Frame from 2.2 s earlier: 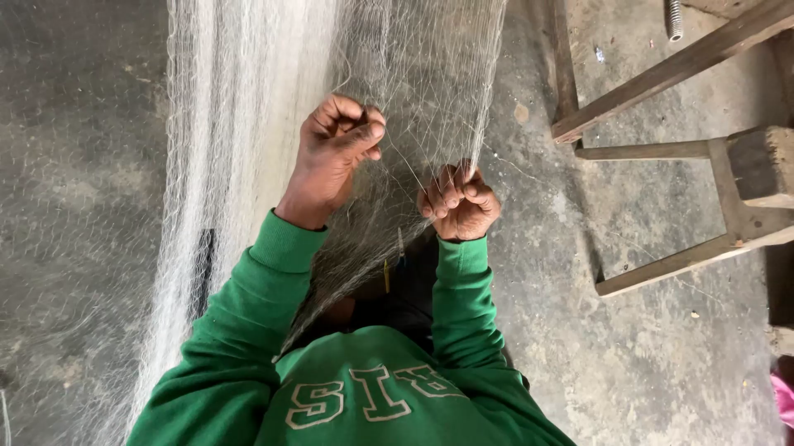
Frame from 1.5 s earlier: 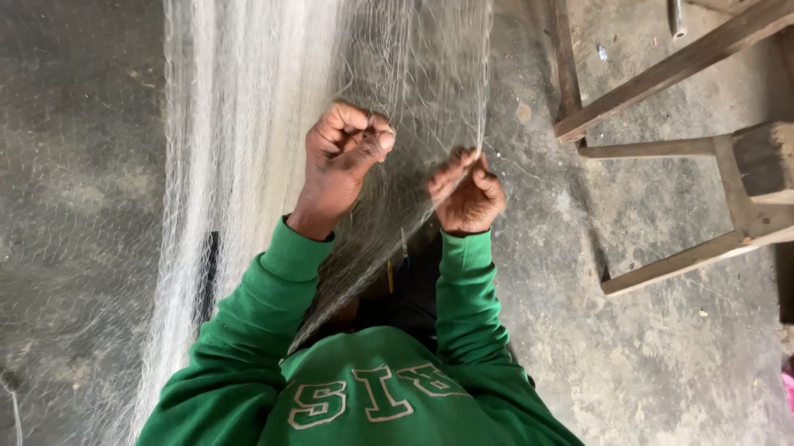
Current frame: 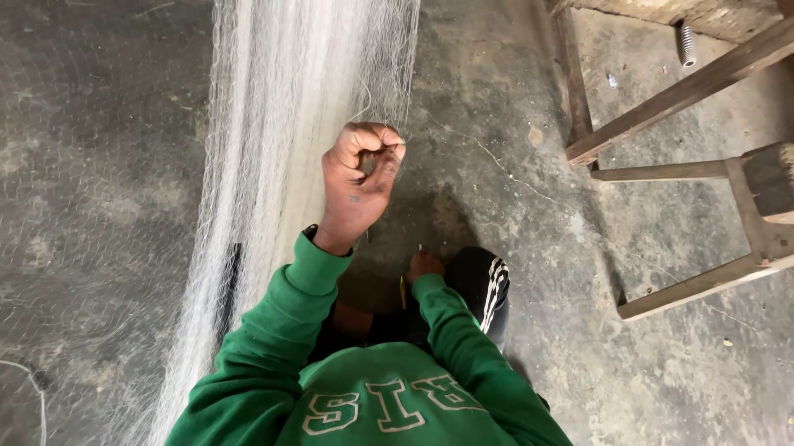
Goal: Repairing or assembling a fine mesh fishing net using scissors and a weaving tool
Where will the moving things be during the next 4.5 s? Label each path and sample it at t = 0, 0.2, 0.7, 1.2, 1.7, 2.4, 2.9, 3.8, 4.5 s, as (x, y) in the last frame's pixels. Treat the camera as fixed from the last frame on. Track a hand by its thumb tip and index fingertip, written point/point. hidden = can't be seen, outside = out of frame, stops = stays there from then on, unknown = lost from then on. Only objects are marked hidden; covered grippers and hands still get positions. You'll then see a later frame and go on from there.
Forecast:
white mesh fishing net: (285, 142) (284, 142) (278, 139) (272, 142) (265, 146) (266, 141) (260, 141) (267, 131) (269, 127)
blue-handled scissors: (421, 254) (421, 254) (395, 309) (402, 283) (417, 231) (415, 172) (450, 145) (478, 125) (482, 128)
left hand: (401, 144)/(380, 158) (397, 143)/(382, 156) (388, 143)/(361, 142) (394, 149)/(369, 156) (399, 146)/(386, 147) (409, 149)/(400, 144) (395, 147)/(375, 147) (393, 150)/(364, 132) (387, 133)/(362, 130)
right hand: (410, 271)/(418, 265) (413, 265)/(420, 258) (400, 291)/(397, 289) (412, 363)/(395, 350) (451, 277)/(450, 230) (434, 188)/(442, 154) (445, 175)/(460, 141) (510, 166)/(480, 133) (509, 166)/(483, 137)

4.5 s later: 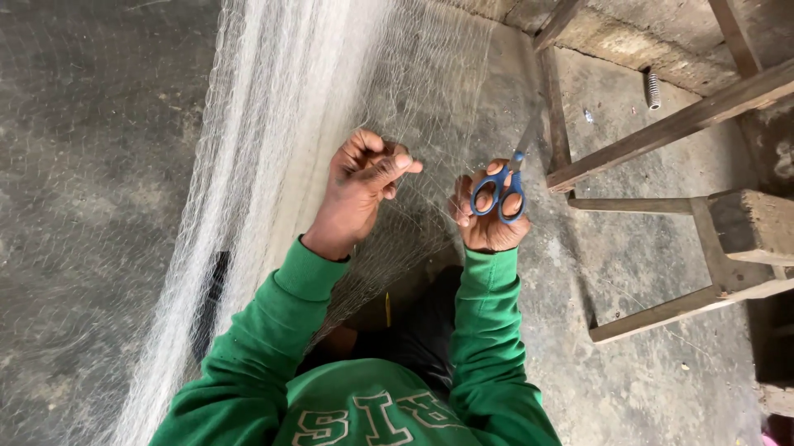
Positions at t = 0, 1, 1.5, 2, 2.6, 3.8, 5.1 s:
white mesh fishing net: (288, 142) (297, 141) (300, 145) (302, 146) (304, 145) (303, 132) (299, 138)
blue-handled scissors: (514, 166) (436, 232) (432, 223) (431, 222) (478, 221) (366, 287) hidden
left hand: (405, 157)/(380, 152) (409, 163)/(395, 157) (410, 163)/(397, 161) (409, 162)/(393, 162) (408, 162)/(390, 159) (395, 152)/(384, 144) (424, 165)/(403, 152)
right hand: (518, 197)/(494, 168) (442, 268)/(427, 236) (433, 252)/(424, 229) (431, 251)/(424, 229) (464, 251)/(468, 222) (359, 312)/(368, 306) (515, 169)/(507, 169)

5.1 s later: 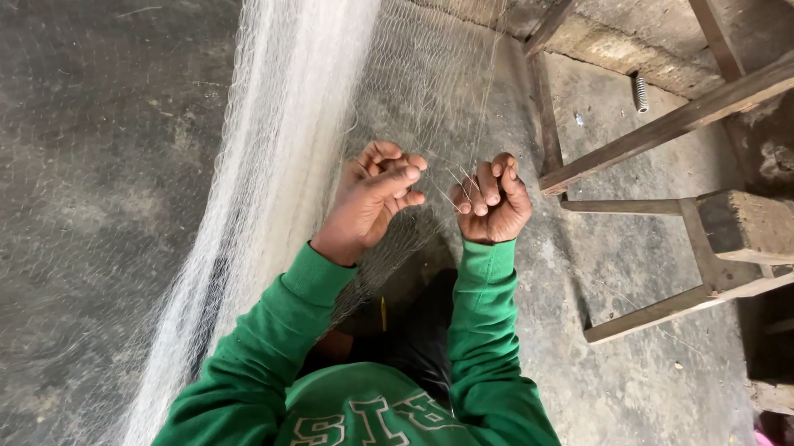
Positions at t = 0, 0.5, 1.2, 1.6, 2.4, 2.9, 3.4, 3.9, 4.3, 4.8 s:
white mesh fishing net: (295, 142) (294, 206) (312, 155) (299, 160) (302, 162) (294, 162) (284, 158) (279, 155) (278, 159) (291, 144)
yellow netting needle: (383, 313) (383, 313) (390, 283) (391, 275) (441, 175) (440, 160) (517, 182) (563, 194) (607, 237) (599, 220)
left hand: (419, 168)/(398, 156) (419, 176)/(392, 169) (425, 173)/(406, 152) (419, 172)/(397, 155) (428, 181)/(408, 164) (422, 168)/(403, 159) (392, 155)/(370, 153) (376, 147)/(353, 151) (381, 149)/(356, 152) (373, 149)/(345, 158)
right hand: (509, 171)/(501, 172) (494, 181)/(488, 171) (383, 309)/(385, 308) (387, 268)/(397, 271) (442, 179)/(447, 164) (442, 175)/(457, 145) (523, 182)/(518, 166) (575, 200)/(562, 179) (627, 236)/(628, 227) (627, 225)/(614, 217)

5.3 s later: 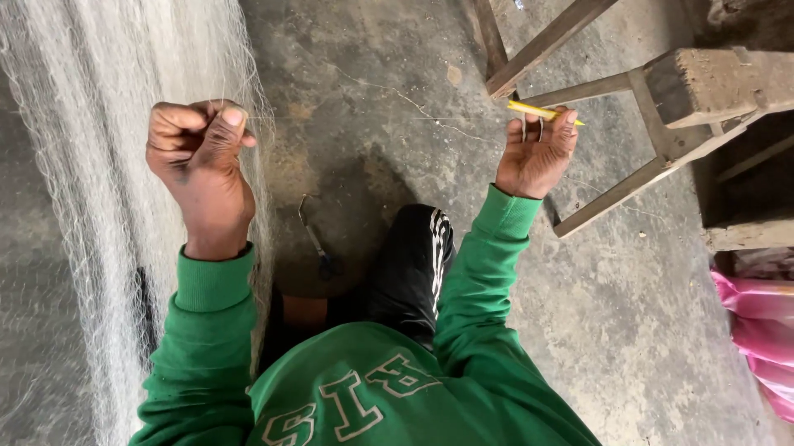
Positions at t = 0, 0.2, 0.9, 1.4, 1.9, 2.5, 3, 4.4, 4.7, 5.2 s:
white mesh fishing net: (118, 136) (122, 133) (131, 132) (111, 175) (117, 177) (119, 178) (116, 172) (96, 160) (94, 156) (101, 155)
yellow netting needle: (543, 113) (545, 116) (534, 132) (444, 222) (416, 210) (469, 192) (525, 175) (334, 110) (361, 100) (326, 100)
left hand: (233, 110)/(200, 128) (233, 109)/(202, 134) (234, 109)/(203, 133) (237, 114)/(205, 141) (246, 116)/(214, 144) (256, 118)/(228, 147) (275, 114)/(247, 145) (336, 141)/(332, 143) (296, 138)/(302, 146) (314, 123)/(315, 117)
right hand: (577, 116)/(561, 110) (579, 121)/(565, 113) (561, 117)/(545, 118) (440, 209)/(434, 223) (421, 226)/(405, 201) (421, 201)/(425, 213) (526, 178)/(526, 149) (337, 106)/(324, 121) (360, 89)/(342, 94) (331, 101)/(313, 97)

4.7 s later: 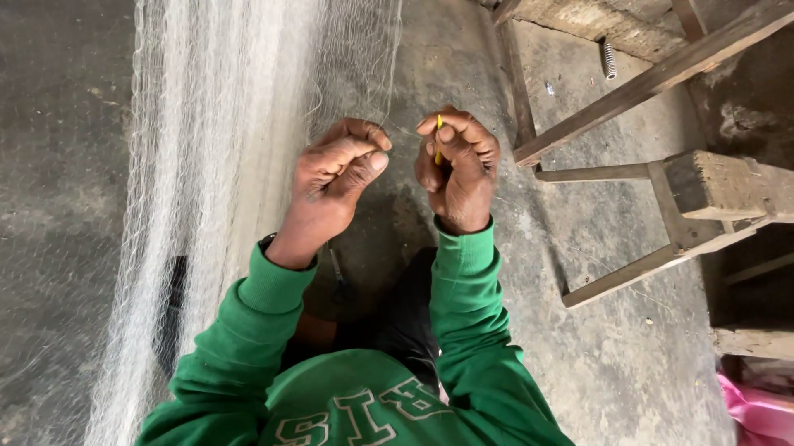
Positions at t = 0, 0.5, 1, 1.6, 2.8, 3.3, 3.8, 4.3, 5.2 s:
yellow netting needle: (439, 139) (411, 134) (429, 133) (400, 163) (409, 160) (403, 154) (448, 161) (496, 172) (512, 175)
left hand: (384, 158)/(385, 166) (402, 149)/(402, 145) (383, 149)/(386, 159) (358, 144)/(361, 159) (370, 150)/(342, 121) (368, 142)/(332, 113) (367, 140)/(329, 113) (365, 140)/(332, 114) (364, 140)/(334, 118)
right hand: (442, 130)/(424, 131) (417, 135)/(400, 130) (443, 114)/(424, 115) (381, 164)/(382, 165) (381, 145)/(380, 154) (375, 139)/(375, 153) (422, 147)/(423, 164) (467, 158)/(470, 168) (484, 161)/(488, 170)

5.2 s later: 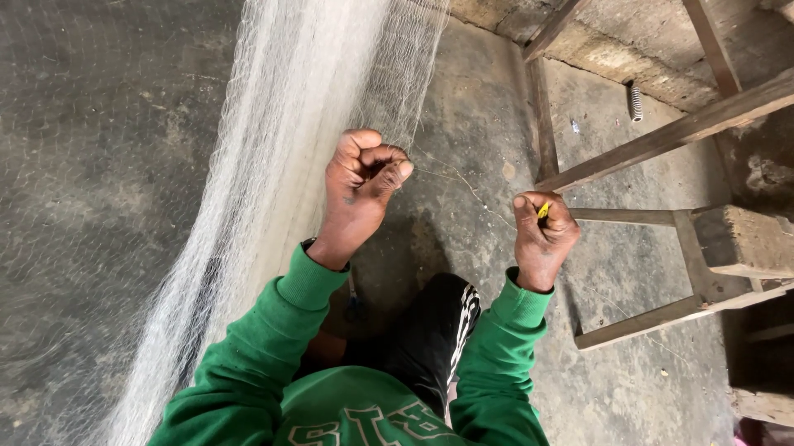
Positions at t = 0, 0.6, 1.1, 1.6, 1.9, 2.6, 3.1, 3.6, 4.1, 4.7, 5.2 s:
white mesh fishing net: (285, 142) (289, 136) (286, 133) (298, 132) (301, 133) (308, 134) (299, 136) (295, 136) (299, 130) (289, 138) (300, 137)
yellow netting needle: (543, 211) (540, 186) (418, 166) (508, 167) (452, 174) (439, 178) (507, 193) (552, 367) (444, 174) (498, 162) (428, 168)
left hand: (406, 164)/(380, 142) (401, 168)/(378, 151) (413, 173)/(383, 163) (399, 161)/(371, 153) (391, 163)/(363, 151) (397, 164)/(371, 152) (397, 165)/(370, 155) (398, 163)/(368, 158) (418, 178)/(382, 177) (402, 162)/(372, 152) (401, 161)/(369, 149)
right hand: (517, 194)/(520, 202) (541, 174)/(528, 160) (415, 165)/(420, 162) (519, 179)/(506, 163) (456, 174)/(454, 168) (436, 176)/(438, 169) (531, 203)/(512, 191) (549, 354)/(536, 365) (439, 171)/(443, 167) (503, 172)/(492, 157) (436, 164)/(434, 162)

